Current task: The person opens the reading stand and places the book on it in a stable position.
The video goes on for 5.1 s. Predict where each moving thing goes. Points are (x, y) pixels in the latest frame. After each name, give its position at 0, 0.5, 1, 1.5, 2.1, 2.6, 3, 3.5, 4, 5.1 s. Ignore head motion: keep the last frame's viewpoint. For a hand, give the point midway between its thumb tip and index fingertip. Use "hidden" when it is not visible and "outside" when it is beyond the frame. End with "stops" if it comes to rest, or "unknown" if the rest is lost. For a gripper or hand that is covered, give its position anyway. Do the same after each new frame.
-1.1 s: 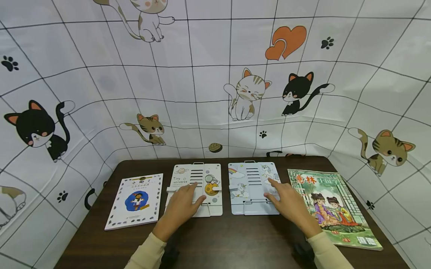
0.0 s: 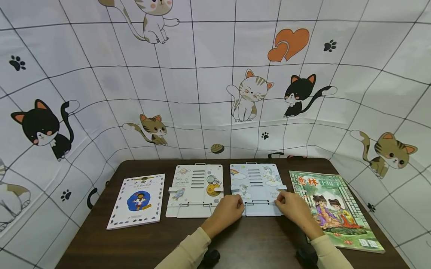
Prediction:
left hand: (239, 204) (243, 207) (242, 206) (242, 207) (242, 207) (243, 207) (243, 208) (243, 206) (233, 179) (233, 174)
right hand: (272, 201) (274, 206) (273, 205) (274, 207) (274, 207) (274, 208) (274, 208) (274, 205) (276, 175) (278, 177)

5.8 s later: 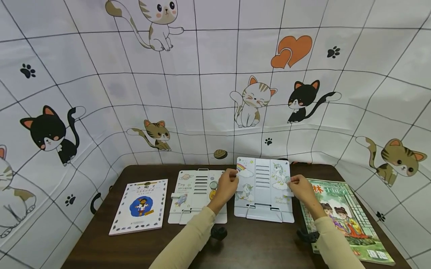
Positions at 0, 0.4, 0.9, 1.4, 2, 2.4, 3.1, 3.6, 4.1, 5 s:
light blue unicorn reading stand: (263, 188) (263, 188) (264, 187) (262, 187) (257, 187) (250, 186) (246, 186) stops
left hand: (235, 174) (235, 174) (237, 174) (236, 168) (236, 162) (238, 158) (240, 154) (238, 159) (250, 182) (249, 187)
right hand: (286, 181) (288, 181) (290, 183) (288, 190) (271, 199) (255, 203) (244, 204) (245, 205) (243, 204) (244, 145)

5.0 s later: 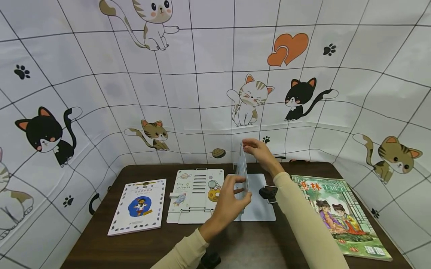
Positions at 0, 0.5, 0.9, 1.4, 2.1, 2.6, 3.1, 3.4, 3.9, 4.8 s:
light blue unicorn reading stand: (244, 184) (245, 184) (251, 183) (255, 182) stops
left hand: (246, 186) (244, 188) (243, 183) (236, 174) (229, 165) (229, 164) (229, 164) (229, 163) (228, 166) (227, 168)
right hand: (241, 144) (242, 146) (259, 146) (272, 150) (280, 161) (278, 171) (256, 233) (257, 232) (259, 223) (261, 196)

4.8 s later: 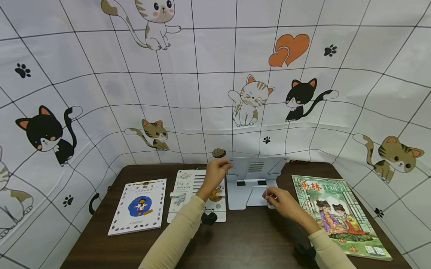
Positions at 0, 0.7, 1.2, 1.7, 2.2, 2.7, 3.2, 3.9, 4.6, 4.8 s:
left hand: (228, 168) (228, 169) (231, 169) (231, 172) (231, 172) (230, 170) (230, 171) (241, 182) (267, 199) (273, 200)
right hand: (262, 196) (261, 192) (260, 190) (260, 191) (276, 177) (285, 165) (284, 165) (285, 157) (268, 148) (262, 147)

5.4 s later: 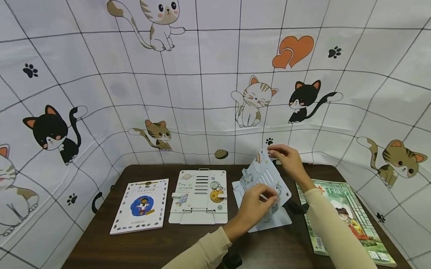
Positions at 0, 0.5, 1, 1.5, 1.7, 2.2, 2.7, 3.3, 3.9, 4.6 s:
light blue unicorn reading stand: (264, 188) (264, 191) (263, 191) (264, 191) (263, 191) (264, 191) (264, 188) (265, 180) (261, 176) (261, 176)
left hand: (274, 194) (254, 164) (249, 159) (251, 162) (252, 162) (250, 163) (245, 163) (239, 166) (235, 170) (234, 170)
right hand: (267, 149) (287, 169) (288, 196) (274, 208) (274, 209) (275, 208) (286, 199) (292, 179) (287, 167) (286, 166)

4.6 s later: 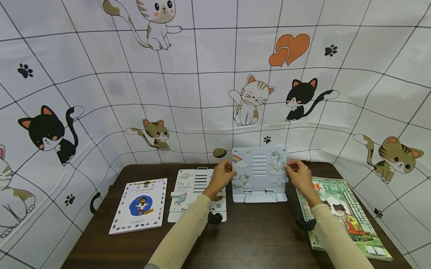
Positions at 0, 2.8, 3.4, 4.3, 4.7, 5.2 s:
green illustrated magazine: (336, 214) (331, 216) (327, 213) (326, 193) (311, 182) (288, 161)
left hand: (233, 169) (295, 216) (297, 217) (289, 201) (278, 179) (258, 162)

